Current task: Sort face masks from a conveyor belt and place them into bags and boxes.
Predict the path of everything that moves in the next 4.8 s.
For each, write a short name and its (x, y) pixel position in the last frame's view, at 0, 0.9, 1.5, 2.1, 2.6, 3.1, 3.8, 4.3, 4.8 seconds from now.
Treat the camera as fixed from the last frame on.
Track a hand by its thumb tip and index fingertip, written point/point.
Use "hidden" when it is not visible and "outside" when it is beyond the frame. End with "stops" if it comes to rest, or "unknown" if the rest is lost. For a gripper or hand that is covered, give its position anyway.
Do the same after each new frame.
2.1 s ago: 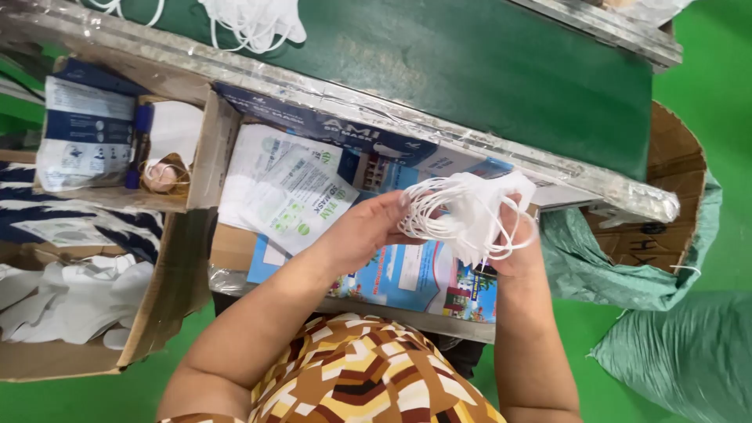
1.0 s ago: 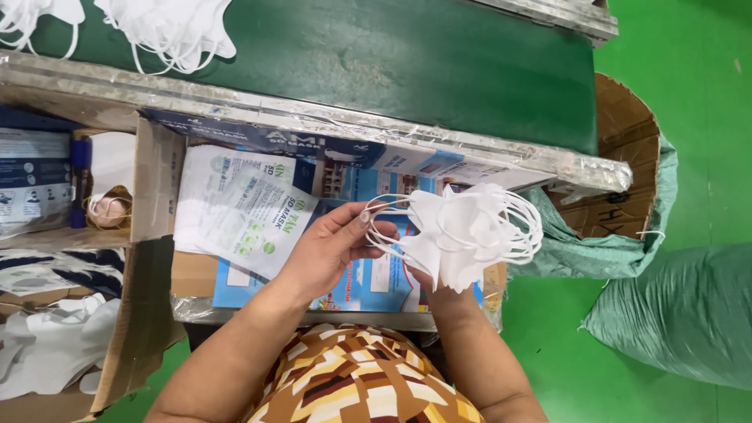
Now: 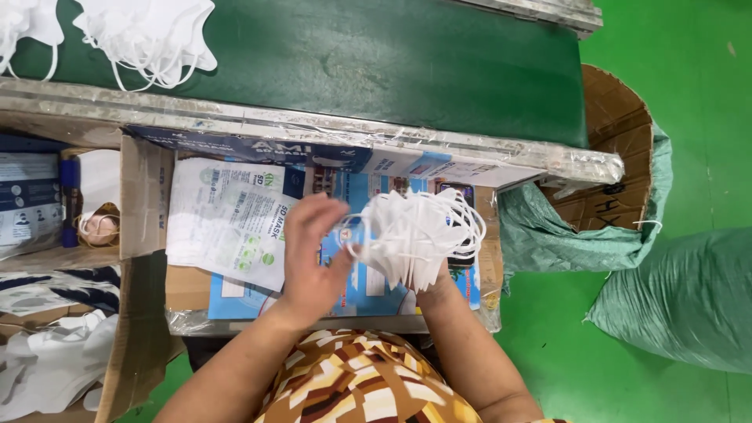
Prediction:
stack of white face masks: (417, 235) (407, 256) (368, 254) (412, 234) (396, 245) (387, 229) (373, 259) (390, 252) (384, 248)
single white face mask: hidden hidden (310, 193) outside hidden hidden hidden hidden hidden
single white face mask: (100, 180) (100, 180) (100, 180) (100, 180) (121, 206) (53, 158) hidden hidden hidden
white and navy mask pouch: (244, 233) (244, 233) (244, 233) (244, 233) (244, 233) (244, 233) (244, 233) (259, 243) (316, 242)
left hand: (355, 240)/(342, 205) (383, 232)/(371, 227) (272, 199)/(271, 196) outside (157, 181)/(155, 166) (95, 220)/(75, 184) (361, 288)/(393, 251) (310, 260)/(307, 246) (354, 266)/(347, 265)
right hand: (418, 225)/(391, 208) (395, 213)/(369, 205) (382, 236)/(364, 241) (400, 245)/(395, 234) (407, 250)/(406, 239) (396, 237)/(393, 224) (387, 276)/(379, 258) (397, 270)/(390, 259) (367, 255)/(372, 241)

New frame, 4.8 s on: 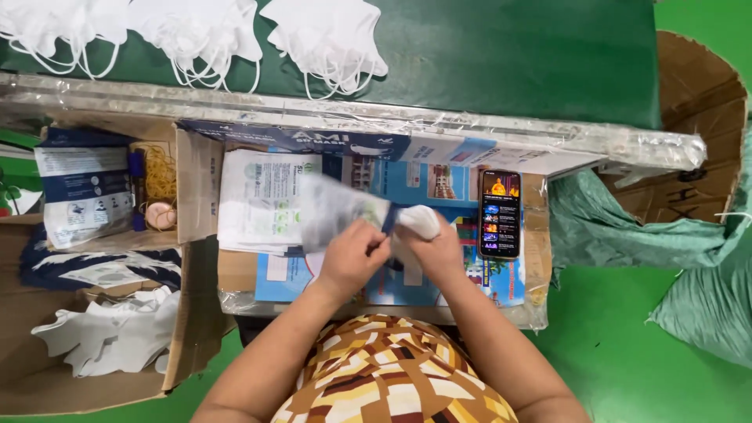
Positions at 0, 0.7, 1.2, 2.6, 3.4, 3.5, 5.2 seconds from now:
white and navy mask pouch: (343, 214) (373, 270) (390, 266) (655, 7) stops
stack of white face masks: (325, 40) (325, 40) (325, 40) (386, 235) (365, 206) (364, 206) hidden
left hand: (385, 241)/(378, 239) (389, 245)/(386, 233) (405, 246)/(391, 237) (370, 257)/(384, 199) unknown
right hand: (400, 230)/(405, 216) (410, 265)/(409, 221) (416, 245)/(410, 237) (378, 259)/(392, 212) (734, 383)/outside (731, 356)/outside (387, 209)/(394, 184)

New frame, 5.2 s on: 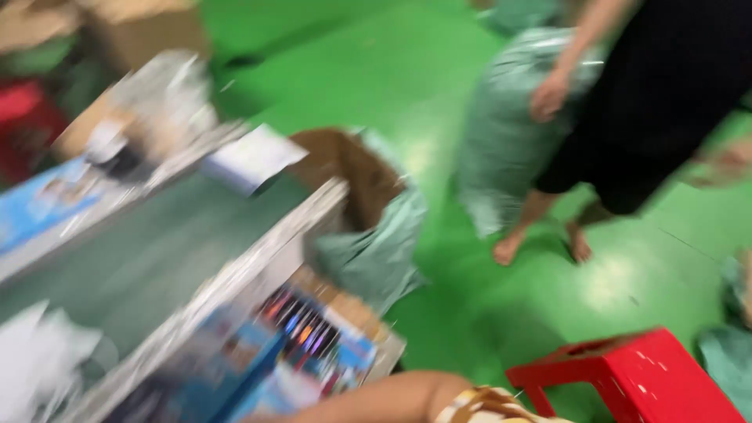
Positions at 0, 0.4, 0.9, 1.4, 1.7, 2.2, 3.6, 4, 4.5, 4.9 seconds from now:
white and navy mask pouch: hidden outside outside outside outside (216, 360) hidden hidden hidden hidden
stack of white face masks: (41, 358) (41, 358) (41, 358) (41, 358) (41, 358) (41, 358) (270, 350) outside outside (263, 372)
right hand: outside/(222, 406) outside outside outside outside (287, 337)/(282, 343) (276, 361)/(269, 346) (287, 419)/(279, 406) outside/(268, 421) (268, 388)/(257, 375)

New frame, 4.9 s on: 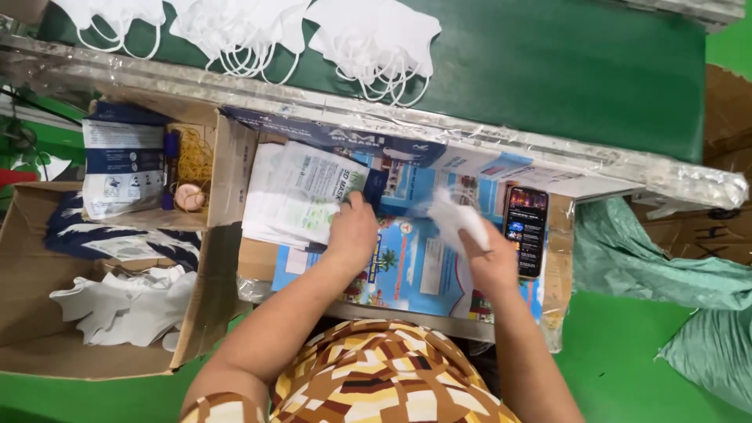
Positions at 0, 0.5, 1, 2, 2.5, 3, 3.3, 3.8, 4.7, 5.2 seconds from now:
stack of white face masks: (456, 221) (408, 240) (420, 230) hidden hidden hidden hidden hidden hidden hidden
white and navy mask pouch: (323, 190) (361, 203) (386, 270) (566, 135) (705, 80) (705, 80) (705, 80) hidden hidden hidden
stack of white face masks: (374, 43) (374, 43) (374, 43) (374, 43) (458, 189) (424, 239) (430, 268) (427, 234) (444, 247) (454, 237)
left hand: (365, 222)/(360, 212) (393, 232)/(391, 222) (402, 237)/(396, 208) (435, 121)/(424, 49) (420, 200)/(433, 185) (405, 275)/(421, 207) (390, 252)/(395, 209) (360, 212)/(359, 204) (385, 189)/(437, 207) (386, 238)/(406, 214)
right hand: (457, 237)/(460, 221) (417, 245)/(422, 230) (413, 262)/(409, 248) (536, 208)/(521, 191) (480, 232)/(503, 184) (406, 262)/(433, 214) (450, 249)/(446, 240) (440, 243)/(448, 221) (467, 249)/(459, 231) (490, 232)/(484, 209)

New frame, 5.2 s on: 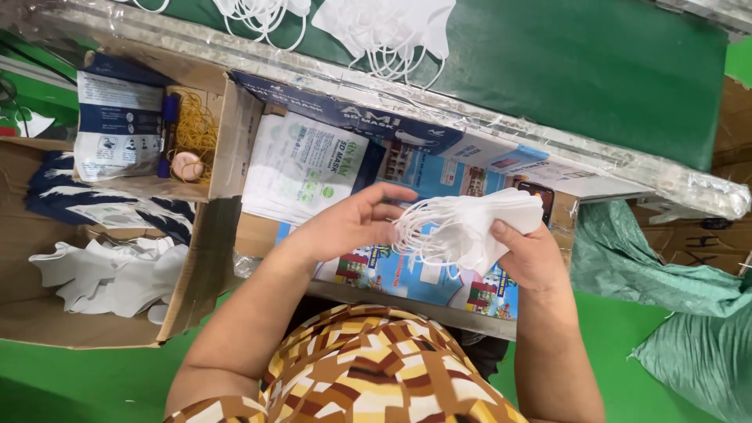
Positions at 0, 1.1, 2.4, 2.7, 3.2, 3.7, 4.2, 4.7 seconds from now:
stack of white face masks: (468, 229) (403, 247) (450, 224) (451, 224) (439, 225) (436, 242) (370, 210) (201, 114)
single white face mask: hidden hidden (330, 158) (318, 152) (119, 254) (130, 245) stops
left hand: (394, 225)/(415, 202) (379, 225)/(382, 206) (273, 157)/(281, 151) (257, 160)/(269, 146) (86, 267)/(80, 270) (415, 259)/(424, 198) (340, 223)/(338, 207) (178, 120)/(168, 113)
right hand: (496, 227)/(492, 203) (428, 252)/(425, 235) (472, 224)/(465, 203) (476, 223)/(468, 201) (456, 222)/(450, 197) (437, 255)/(454, 218) (433, 252)/(430, 229) (438, 246)/(433, 233)

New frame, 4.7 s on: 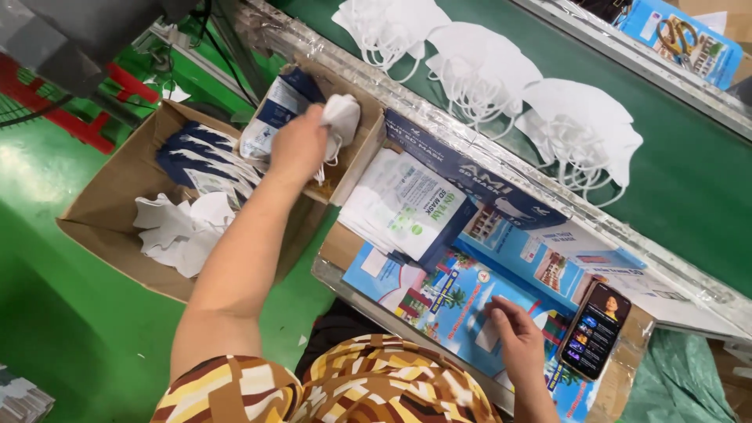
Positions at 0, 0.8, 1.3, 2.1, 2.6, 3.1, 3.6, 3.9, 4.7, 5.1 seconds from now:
stack of white face masks: (337, 127) (313, 121) stops
stack of white face masks: (582, 133) (582, 133) (582, 133) (622, 296) (559, 282) (710, 378) (524, 319) (570, 288) hidden hidden
white and navy mask pouch: (411, 209) (411, 209) (411, 209) (411, 209) (411, 209) (426, 200) (433, 217) (498, 232) (479, 299) (514, 292)
left hand: (322, 126)/(317, 118) (316, 129)/(300, 73) (606, 209)/(628, 156) (496, 256)/(506, 214) (477, 288)/(519, 253) (447, 245)/(449, 228) (461, 239)/(452, 234) (483, 274)/(478, 267) (500, 293)/(495, 278) (521, 243)/(518, 229)
right hand: (497, 313)/(494, 300) (491, 318)/(491, 305) (489, 318)/(489, 308) (545, 296)/(552, 276) (482, 298)/(516, 266) (578, 332)/(570, 324) (482, 322)/(485, 306) (501, 289)/(506, 280) (494, 312)/(500, 291) (549, 310)/(538, 306)

